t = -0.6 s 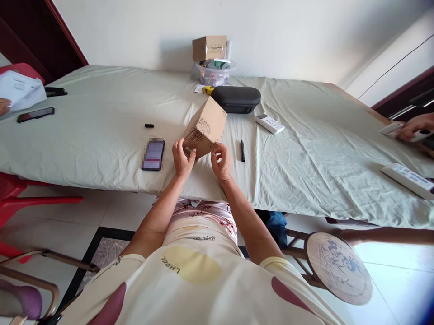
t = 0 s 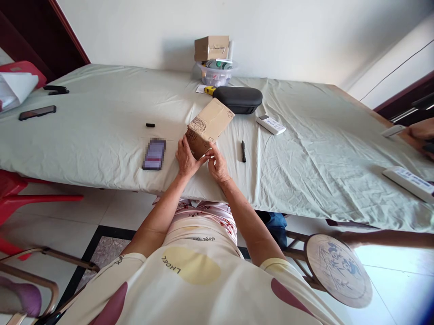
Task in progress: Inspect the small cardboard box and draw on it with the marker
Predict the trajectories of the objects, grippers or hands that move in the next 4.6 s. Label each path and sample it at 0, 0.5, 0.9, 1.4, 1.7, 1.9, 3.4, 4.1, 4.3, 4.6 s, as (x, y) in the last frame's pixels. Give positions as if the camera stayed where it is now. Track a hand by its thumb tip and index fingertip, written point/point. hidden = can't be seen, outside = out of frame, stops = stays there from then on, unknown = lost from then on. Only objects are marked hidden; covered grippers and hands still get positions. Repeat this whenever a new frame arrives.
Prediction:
small cardboard box with scribbles: (208, 127) (210, 127) (215, 135) (220, 139) (220, 139) (220, 140) (204, 136) (210, 137) stops
left hand: (210, 153)/(185, 136) (207, 153)/(184, 134) (204, 159)/(188, 136) (202, 161)/(193, 138) (201, 161)/(192, 138) (200, 161)/(192, 138) (191, 147)/(178, 135) (197, 153)/(181, 135) stops
right hand: (209, 157)/(206, 142) (209, 156)/(208, 140) (222, 148)/(228, 135) (237, 144)/(251, 134) (239, 144)/(252, 135) (240, 143)/(250, 136) (221, 157)/(222, 157) (226, 158)/(227, 155) (238, 156)/(236, 150) (237, 156)/(234, 152)

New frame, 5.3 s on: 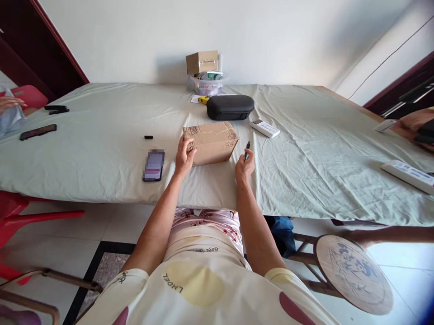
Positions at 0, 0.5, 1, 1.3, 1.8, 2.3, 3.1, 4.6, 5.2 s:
black marker: (247, 152) (252, 152) (206, 159) (196, 161) (198, 164) (206, 162) (241, 154) (246, 155) (246, 155)
smartphone with lit screen: (154, 165) (154, 165) (154, 165) (154, 165) (154, 165) (154, 165) (154, 165) (164, 156) (191, 154)
left hand: (195, 148)/(193, 140) (194, 148)/(194, 140) (196, 149)/(194, 140) (198, 152)/(194, 140) (198, 152)/(194, 140) (198, 153)/(193, 140) (188, 160)/(183, 145) (173, 167)/(154, 162) (201, 168)/(179, 160)
right hand: (243, 157)/(244, 150) (247, 154)/(256, 142) (201, 168)/(199, 159) (195, 169)/(191, 160) (196, 171)/(193, 163) (202, 167)/(198, 159) (236, 162)/(239, 152) (201, 168)/(199, 159) (195, 183)/(189, 180)

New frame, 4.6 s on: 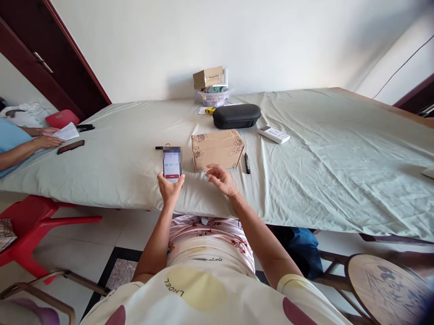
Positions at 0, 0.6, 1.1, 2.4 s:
smartphone with lit screen: (172, 164) (197, 162) (178, 161) (162, 175)
left hand: (180, 175)/(163, 170) (207, 176)/(185, 168) (187, 173)/(169, 168) (202, 155)/(196, 144)
right hand: (207, 175)/(205, 167) (201, 190)/(196, 187) (204, 181)/(199, 174) (239, 166)/(238, 154)

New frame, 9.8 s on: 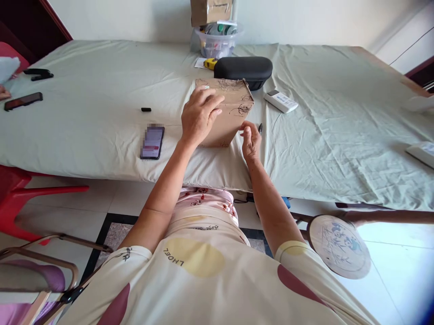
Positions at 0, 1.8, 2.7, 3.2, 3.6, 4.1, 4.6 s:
small cardboard box with scribbles: (224, 110) (216, 103) (219, 107) (230, 116) (230, 115) (214, 113) (214, 107)
left hand: (219, 109)/(222, 99) (205, 133)/(194, 116) (200, 121)/(204, 112) (223, 129)/(226, 121) (225, 131)/(227, 120) (219, 134)/(207, 110) (218, 133)/(212, 114)

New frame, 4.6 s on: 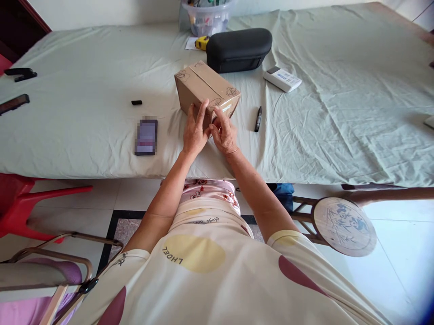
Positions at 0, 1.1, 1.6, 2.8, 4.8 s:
small cardboard box with scribbles: (207, 93) (207, 92) (197, 95) (209, 97) (208, 102)
left hand: (214, 122)/(206, 101) (212, 127)/(202, 104) (196, 122)/(177, 108) (203, 127)/(198, 114) (191, 126)/(179, 113)

